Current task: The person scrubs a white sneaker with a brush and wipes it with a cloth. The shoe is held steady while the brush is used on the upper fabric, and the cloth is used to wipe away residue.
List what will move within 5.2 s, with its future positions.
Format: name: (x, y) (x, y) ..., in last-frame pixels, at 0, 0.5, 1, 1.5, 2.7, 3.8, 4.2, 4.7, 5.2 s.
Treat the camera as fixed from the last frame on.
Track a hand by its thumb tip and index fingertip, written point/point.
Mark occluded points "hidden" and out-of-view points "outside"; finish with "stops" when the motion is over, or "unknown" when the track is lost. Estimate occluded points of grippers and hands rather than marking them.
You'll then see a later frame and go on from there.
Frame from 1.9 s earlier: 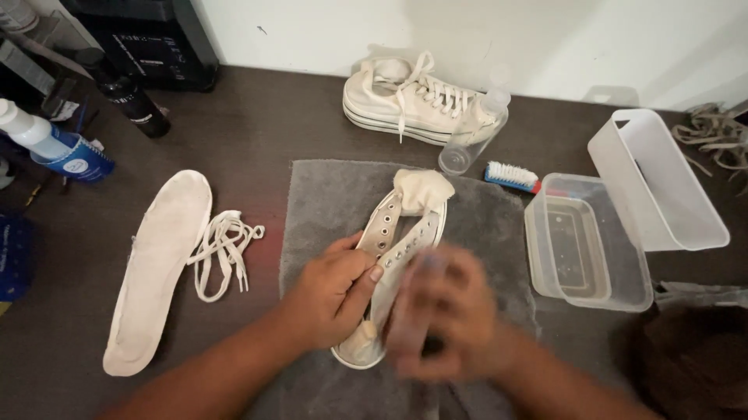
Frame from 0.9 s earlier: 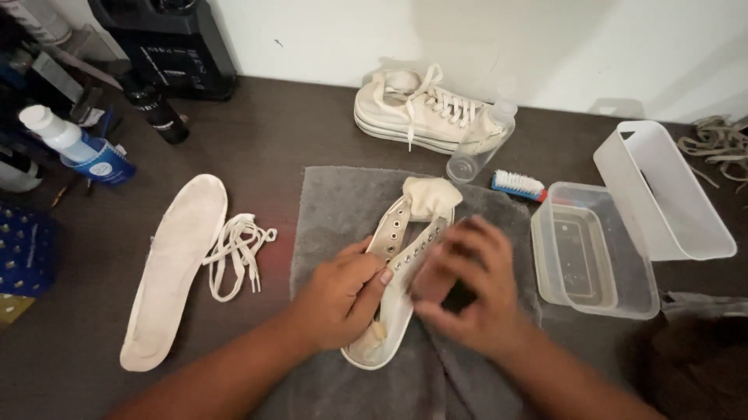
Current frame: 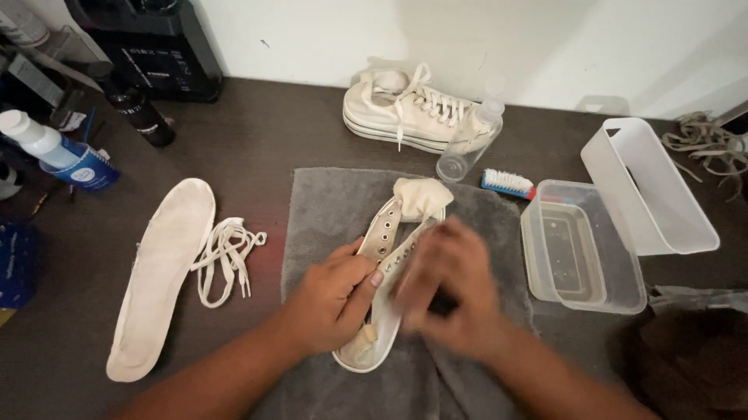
wooden shoe brush: (422, 280) (391, 320) (419, 269) (412, 281) (416, 281) (430, 312) (458, 332) (468, 330) (468, 330)
left hand: (375, 274)/(360, 295) (371, 276)/(364, 292) (376, 273)/(362, 292) (378, 275)/(367, 292) (377, 277)/(360, 294) (373, 275)/(353, 292) (373, 275)/(355, 291) (373, 274)/(366, 285) (368, 271)/(365, 274)
right hand: (402, 324)/(415, 265) (383, 397)/(376, 313) (397, 312)/(415, 245) (397, 336)/(404, 269) (396, 328)/(409, 269) (422, 370)/(445, 288) (453, 388)/(484, 322) (630, 404)/(663, 389) (701, 372)/(740, 359)

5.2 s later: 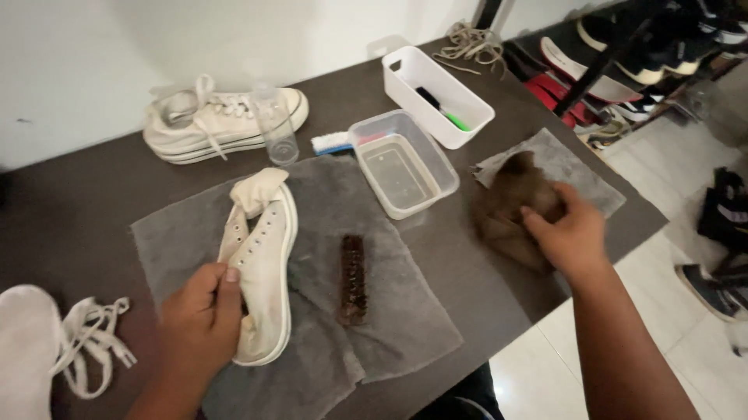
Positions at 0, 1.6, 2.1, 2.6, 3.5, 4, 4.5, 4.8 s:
unlaced white sneaker: (259, 266) (247, 274) (235, 252) (254, 260) (247, 254) (251, 271) stops
brown cloth: (518, 212) (287, 203) (277, 189) (277, 189) (220, 325) (251, 181) (234, 277) (253, 324)
left hand: (231, 276)/(236, 281) (232, 275)/(236, 286) (217, 258)/(221, 270) (233, 269)/(236, 282) (235, 287)/(233, 285) (236, 275)/(238, 290) (229, 274)/(238, 267) (230, 268)/(234, 285)
right hand: (527, 211)/(547, 188) (307, 227)/(289, 197) unknown

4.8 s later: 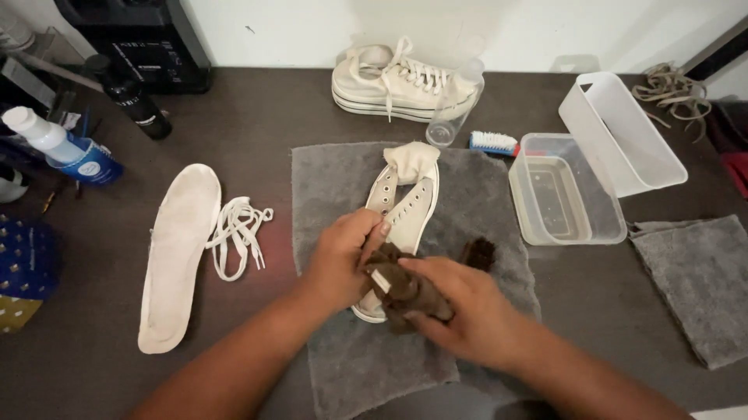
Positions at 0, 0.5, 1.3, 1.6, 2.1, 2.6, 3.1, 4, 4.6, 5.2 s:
brown cloth: (404, 289) (408, 224) (402, 212) (411, 168) (386, 204) (408, 192) (402, 157) (416, 158) (409, 159) outside
right hand: (408, 315)/(404, 262) (396, 247)/(412, 195) (412, 230)/(419, 179) (429, 182)/(422, 148) (404, 214)/(399, 178) (419, 215)/(426, 158) (416, 161)/(418, 128) (430, 169)/(439, 130) (434, 167)/(424, 124) outside

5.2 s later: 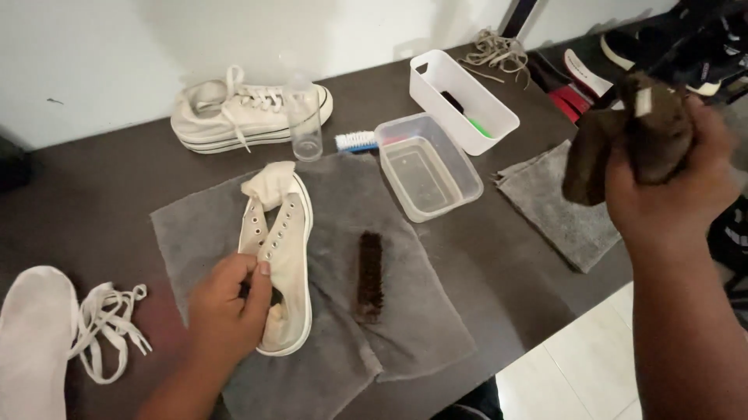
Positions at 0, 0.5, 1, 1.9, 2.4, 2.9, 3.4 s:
unlaced white sneaker: (276, 259) (276, 261) (274, 263) (271, 256) (274, 259) (260, 256) (258, 257)
brown cloth: (631, 138) (562, 182) (555, 191) stops
left hand: (261, 268)/(256, 288) (260, 269)/(261, 285) (262, 270)/(256, 290) (276, 337)/(275, 320) (282, 317)/(268, 317) (318, 301)/(295, 327) (293, 297)/(294, 295)
right hand: (625, 143)/(697, 102) (550, 200)/(578, 149) (424, 266)/(440, 204) (376, 339)/(346, 228) (370, 335)/(346, 225) (371, 334)/(351, 220) (370, 333)/(350, 220)

